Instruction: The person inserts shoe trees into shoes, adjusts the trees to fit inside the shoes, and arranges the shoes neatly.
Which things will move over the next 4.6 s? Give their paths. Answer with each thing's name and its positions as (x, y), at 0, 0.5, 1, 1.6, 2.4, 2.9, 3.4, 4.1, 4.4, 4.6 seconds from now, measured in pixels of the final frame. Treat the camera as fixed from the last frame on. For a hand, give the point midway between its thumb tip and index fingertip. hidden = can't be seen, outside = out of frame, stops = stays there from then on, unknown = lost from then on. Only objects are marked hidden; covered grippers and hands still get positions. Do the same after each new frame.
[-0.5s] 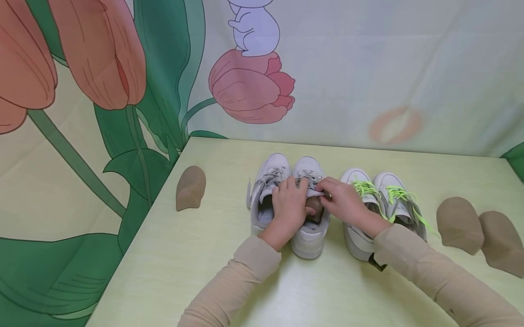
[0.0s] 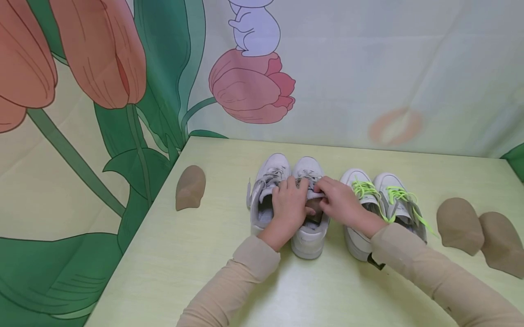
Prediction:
left hand: (299, 194) (298, 193) (283, 179) (246, 172) (247, 181) (256, 185) stops
right hand: (308, 193) (307, 193) (307, 196) (298, 184) (295, 186) (293, 188) (303, 186) stops

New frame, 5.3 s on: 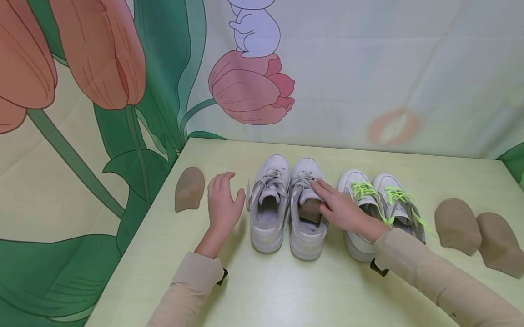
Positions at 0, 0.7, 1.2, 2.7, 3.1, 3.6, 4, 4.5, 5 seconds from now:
brown shoe tree: (190, 189) (190, 189) (190, 189) (192, 184) (197, 186) (207, 183) (213, 180) (221, 178) (229, 178)
left hand: (235, 180) (202, 169) (193, 172) (195, 186) (198, 187) (204, 184) (210, 181) (216, 181) (222, 181)

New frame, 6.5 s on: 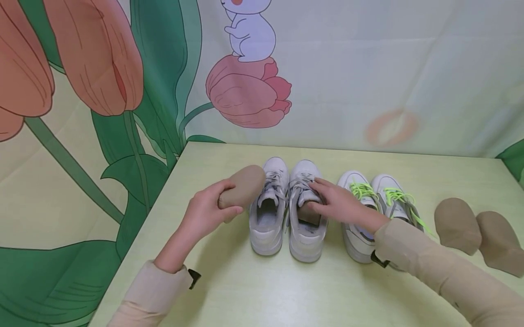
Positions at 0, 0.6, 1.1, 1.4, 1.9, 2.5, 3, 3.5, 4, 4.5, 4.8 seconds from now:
brown shoe tree: (242, 187) (245, 189) (247, 197) (246, 203) (248, 212) (251, 219) (252, 222) (255, 221) (258, 218) stops
white sneaker with grey laces: (269, 206) (269, 206) (269, 206) (269, 206) (269, 206) (269, 206) (269, 206) (269, 206) (269, 206) (260, 189) (260, 188)
left hand: (235, 192) (237, 194) (238, 199) (237, 203) (238, 211) (240, 216) (241, 219) (244, 217) (248, 214) stops
right hand: (298, 189) (286, 183) (278, 183) (272, 187) (265, 186) (262, 186) (258, 186) (256, 185) (258, 186) (259, 184) (261, 183)

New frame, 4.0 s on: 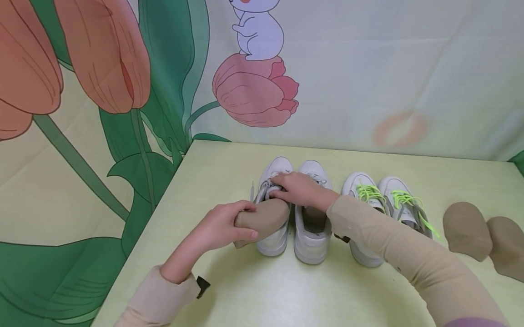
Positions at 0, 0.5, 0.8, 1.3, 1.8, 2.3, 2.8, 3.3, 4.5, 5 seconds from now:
brown shoe tree: (264, 219) (266, 218) (266, 218) (268, 216) (273, 219) (271, 223) (269, 228) (269, 227) (274, 217) (275, 220)
left hand: (253, 214) (255, 213) (254, 213) (258, 212) (265, 212) (266, 226) (267, 232) (268, 230) (274, 215) (274, 217)

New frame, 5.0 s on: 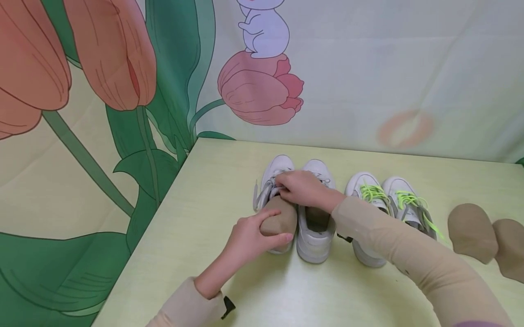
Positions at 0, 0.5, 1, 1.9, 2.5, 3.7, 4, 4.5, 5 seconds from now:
brown shoe tree: (278, 219) (278, 220) (279, 220) (276, 214) (275, 213) (274, 211) (275, 212) (278, 211) (277, 208)
left hand: (277, 216) (278, 217) (278, 216) (276, 210) (273, 210) (273, 208) (273, 211) (277, 209) (276, 205)

